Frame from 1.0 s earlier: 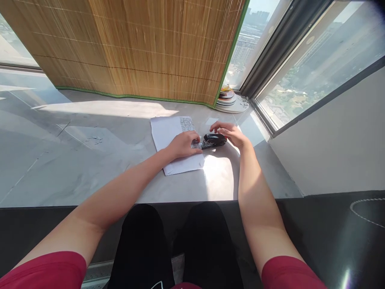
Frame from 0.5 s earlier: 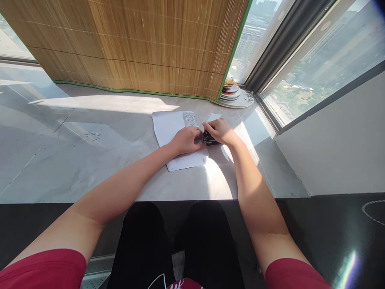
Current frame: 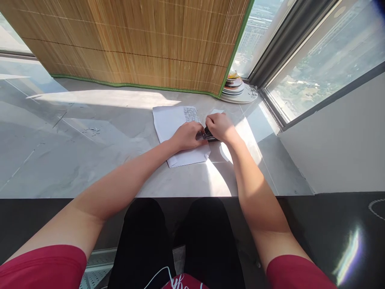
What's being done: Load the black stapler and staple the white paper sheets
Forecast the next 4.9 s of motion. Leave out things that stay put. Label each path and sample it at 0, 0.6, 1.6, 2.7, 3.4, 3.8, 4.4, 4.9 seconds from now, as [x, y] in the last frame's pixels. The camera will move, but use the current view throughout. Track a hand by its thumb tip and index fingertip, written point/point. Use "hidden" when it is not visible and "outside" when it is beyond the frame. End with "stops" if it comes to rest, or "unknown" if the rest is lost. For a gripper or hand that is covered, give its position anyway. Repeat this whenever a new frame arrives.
black stapler: [209, 134] [207, 135] [205, 136] [217, 135] [212, 133] [221, 125] [216, 123] [216, 122]
left hand: [205, 142]/[202, 139] [205, 141]/[202, 139] [206, 140]/[207, 133] [204, 143]/[207, 135] [203, 143]/[202, 136] [199, 136]/[202, 137] [196, 138]/[201, 138] [194, 139]/[202, 138]
right hand: [208, 121]/[206, 129] [205, 120]/[205, 129] [195, 120]/[187, 112] [186, 125]/[187, 114] [206, 112]/[207, 121] [230, 101]/[224, 115] [223, 100]/[219, 112] [216, 116]/[219, 114]

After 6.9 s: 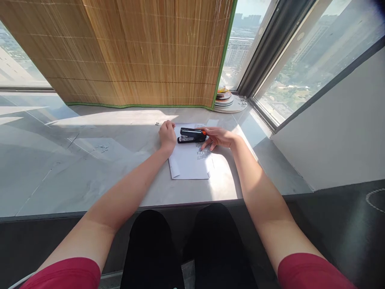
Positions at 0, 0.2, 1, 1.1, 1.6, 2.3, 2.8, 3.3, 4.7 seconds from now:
black stapler: [192, 135] [192, 135] [192, 136] [191, 136] [193, 125] [196, 122] [197, 122] [201, 121] [191, 144]
left hand: [167, 122]/[175, 127] [167, 119]/[174, 127] [153, 116]/[169, 125] [153, 116]/[169, 125] [164, 114]/[174, 119] [178, 121]/[177, 122] [179, 120]/[178, 121] [183, 123]/[181, 122] [192, 125]/[189, 122]
right hand: [204, 131]/[195, 130] [202, 133]/[196, 132] [196, 138]/[195, 135] [195, 142]/[196, 138] [199, 126]/[195, 122] [204, 123]/[196, 117] [206, 121]/[198, 117] [211, 119]/[203, 112] unknown

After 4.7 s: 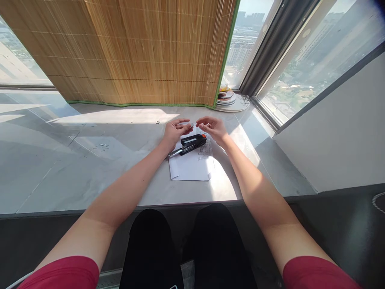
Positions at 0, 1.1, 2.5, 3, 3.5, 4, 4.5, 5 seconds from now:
black stapler: [192, 144] [192, 144] [201, 128] [201, 128] [201, 128] [201, 128] [204, 126] [197, 130]
small strip of staples: [158, 122] hidden [175, 119] [183, 126] [184, 128] [184, 128] hidden hidden
left hand: [194, 124]/[190, 121] [163, 126]/[164, 123] [182, 123]/[177, 120] [185, 129]/[185, 126] [185, 130]/[185, 127] [185, 131]/[185, 128] [184, 129]/[184, 128] [191, 134]/[187, 126]

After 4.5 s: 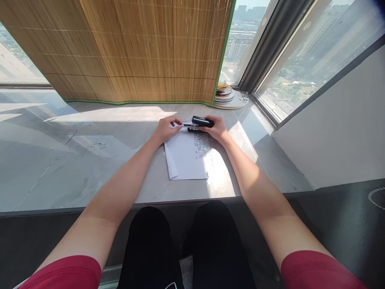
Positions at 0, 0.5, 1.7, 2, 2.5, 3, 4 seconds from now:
black stapler: [202, 124] [195, 127] [194, 129] [194, 130] [187, 128] [192, 134] [144, 141]
left hand: [181, 127]/[182, 125] [188, 132]/[185, 123] [190, 136]/[186, 128] [190, 136]/[186, 130] [181, 128]/[181, 121] [173, 127]/[178, 121] [192, 217]/[189, 206]
right hand: [198, 128]/[200, 123] [193, 132]/[194, 125] [191, 135]/[193, 127] [192, 135]/[193, 127] [182, 134]/[189, 129] [193, 139]/[196, 135] [201, 124]/[203, 117]

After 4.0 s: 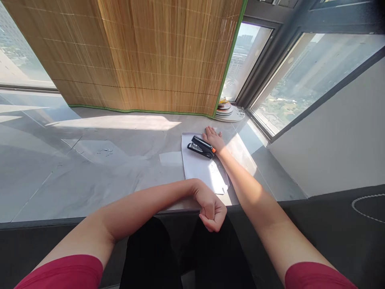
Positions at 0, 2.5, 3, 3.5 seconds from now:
white paper sheets: [203, 163] [166, 165] [169, 166] [170, 167]
right hand: [204, 134]/[206, 128] [170, 136]/[179, 128] [181, 139]/[174, 128] [178, 136]/[183, 127]

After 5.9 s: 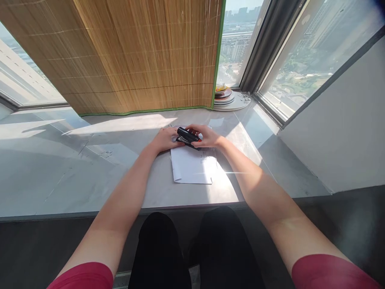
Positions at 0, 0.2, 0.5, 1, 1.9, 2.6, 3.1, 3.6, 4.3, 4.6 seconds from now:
black stapler: [189, 137] [193, 130] [192, 135] [193, 136] [193, 135] [193, 132] [185, 127] [192, 123] [190, 141] [188, 142]
right hand: [190, 144]/[184, 132] [193, 131]/[190, 126] [193, 133]/[190, 129] [198, 124]/[200, 127] [204, 133]/[202, 129] [191, 136]/[191, 130] [190, 129]/[181, 125] [192, 127]/[190, 122] [189, 133]/[186, 133] [188, 134]/[179, 129]

